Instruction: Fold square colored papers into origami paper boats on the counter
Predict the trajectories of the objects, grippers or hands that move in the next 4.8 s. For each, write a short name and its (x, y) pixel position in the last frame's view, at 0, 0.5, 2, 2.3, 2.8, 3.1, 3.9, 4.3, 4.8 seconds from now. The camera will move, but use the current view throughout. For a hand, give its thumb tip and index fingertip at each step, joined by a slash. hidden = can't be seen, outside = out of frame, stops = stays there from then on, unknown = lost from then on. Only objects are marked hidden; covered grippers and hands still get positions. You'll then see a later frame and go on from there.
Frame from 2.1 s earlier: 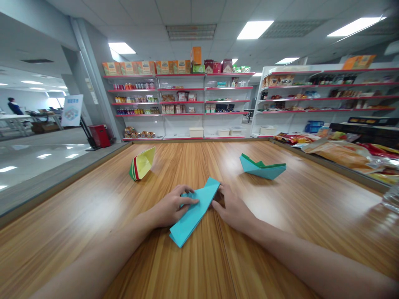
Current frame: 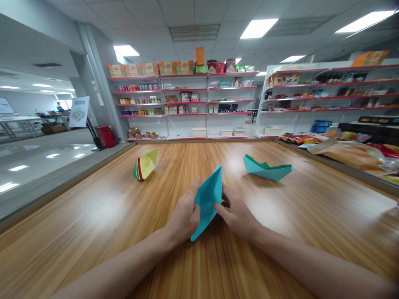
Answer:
light blue origami paper boat: (208, 202) (205, 213) (204, 220) (203, 220) (204, 218) (210, 214) (206, 206) (209, 209) (209, 212)
left hand: (198, 203)/(202, 177) (192, 202)/(202, 196) (196, 208)/(198, 206) (199, 209)/(198, 205) (197, 210)/(199, 205) (196, 205)/(201, 194) (196, 195)/(201, 187) (204, 206)/(207, 185) (204, 204)/(207, 196)
right hand: (215, 203)/(208, 189) (220, 206)/(205, 188) (211, 220)/(199, 209) (209, 225)/(199, 218) (209, 225)/(209, 228) (219, 203)/(219, 211) (222, 194)/(216, 196) (214, 199)/(215, 208) (214, 200)/(210, 204)

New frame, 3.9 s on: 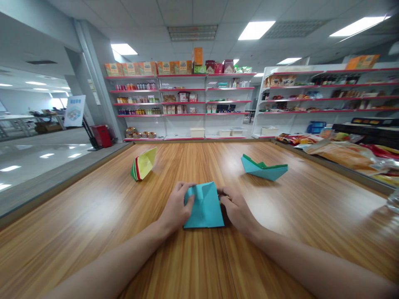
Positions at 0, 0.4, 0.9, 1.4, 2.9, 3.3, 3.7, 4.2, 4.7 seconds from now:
light blue origami paper boat: (204, 206) (207, 208) (207, 212) (212, 228) (201, 203) (204, 206) (205, 205) (198, 220) (199, 216)
left hand: (194, 195)/(199, 187) (202, 206)/(205, 185) (202, 203)/(205, 195) (206, 213)/(212, 209) (186, 201)/(199, 196) (198, 212)/(206, 207) (200, 213)/(204, 214) (197, 200)/(195, 208) (195, 202)/(202, 188)
right hand: (220, 194)/(214, 195) (212, 198)/(212, 208) (212, 200)/(208, 203) (211, 200)/(214, 208) (209, 218)/(202, 213) (211, 215)/(202, 215) (210, 215)/(203, 220) (205, 232)/(195, 199) (202, 241)/(195, 204)

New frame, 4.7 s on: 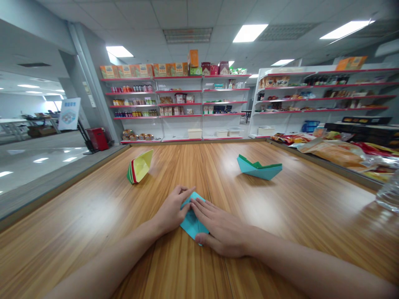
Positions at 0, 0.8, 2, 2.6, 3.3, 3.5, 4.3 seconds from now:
light blue origami paper boat: (193, 218) (197, 216) (195, 218) (199, 195) (191, 203) (191, 205) (198, 210)
left hand: (190, 203)/(197, 189) (188, 202)/(192, 193) (193, 196)/(190, 189) (187, 185)/(199, 196) (189, 189)/(191, 192) (190, 189)/(192, 194) (200, 200)/(199, 213)
right hand: (196, 242)/(190, 206) (210, 206)/(209, 196) (204, 209)/(206, 212) (211, 207)/(199, 193) (203, 231)/(189, 204) (202, 238)/(188, 207) (203, 223)/(196, 217)

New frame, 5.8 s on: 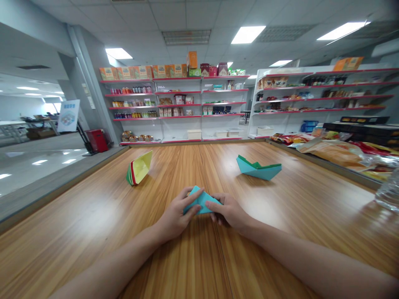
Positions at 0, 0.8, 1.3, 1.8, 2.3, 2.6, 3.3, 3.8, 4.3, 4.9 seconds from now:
light blue origami paper boat: (202, 201) (203, 203) (205, 212) (203, 203) (203, 203) (204, 206) (204, 209) (203, 212) (203, 213) (202, 206)
left hand: (199, 207)/(205, 190) (204, 213)/(207, 191) (197, 208)/(208, 202) (194, 202)/(203, 191) (193, 205)/(205, 201) (200, 212)/(204, 191) (202, 216)/(205, 190) (201, 218)/(202, 197) (200, 216)/(198, 197) (197, 204)/(193, 196)
right hand: (206, 202)/(208, 212) (204, 205)/(201, 193) (210, 205)/(201, 198) (213, 200)/(201, 191) (207, 208)/(204, 186) (206, 212)/(206, 183) (207, 212)/(206, 191) (207, 213)/(205, 193) (207, 211)/(207, 201) (212, 197)/(213, 194)

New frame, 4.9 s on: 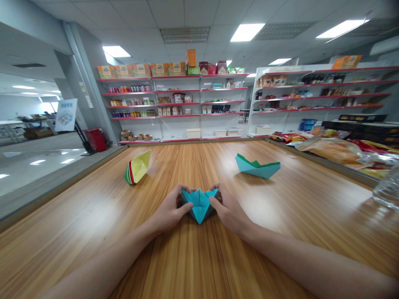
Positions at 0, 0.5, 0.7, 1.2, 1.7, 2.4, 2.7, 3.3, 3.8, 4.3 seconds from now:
light blue origami paper boat: (199, 204) (199, 204) (198, 202) (197, 194) (202, 193) (197, 224) (197, 215) (198, 220) stops
left hand: (194, 203)/(191, 195) (195, 201)/(185, 197) (190, 195)/(180, 193) (183, 187)/(172, 185) (190, 197)/(186, 192) (194, 207)/(196, 228) (201, 203)/(202, 222) (203, 211)/(202, 225) (200, 211)/(206, 216) (202, 208)/(203, 226)
right hand: (210, 196)/(211, 193) (210, 193)/(211, 190) (212, 189)/(214, 191) (209, 191)/(207, 191) (208, 193)/(208, 193) (204, 213)/(210, 216) (203, 205)/(207, 225) (202, 216)/(206, 234) stops

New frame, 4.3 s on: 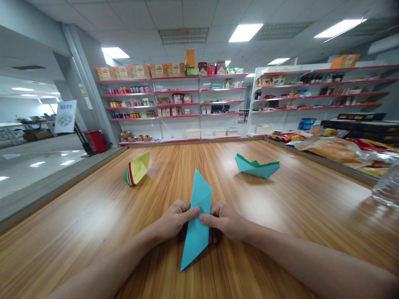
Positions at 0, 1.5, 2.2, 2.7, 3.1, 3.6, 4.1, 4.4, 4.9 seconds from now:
light blue origami paper boat: (198, 218) (178, 194) (182, 198) (187, 202) (191, 202) stops
stack of blue and green paper boats: (257, 167) (246, 171) (225, 192) (214, 201) (217, 201) stops
left hand: (201, 209)/(202, 227) (178, 185)/(183, 191) (176, 184)/(187, 188) (187, 196)/(190, 185) (190, 199)/(194, 184) stops
right hand: (200, 216)/(206, 236) (237, 179)/(239, 178) (221, 182)/(231, 194) (212, 194)/(210, 201) (214, 196)/(211, 197) (213, 194)/(211, 198) (215, 190)/(214, 199) stops

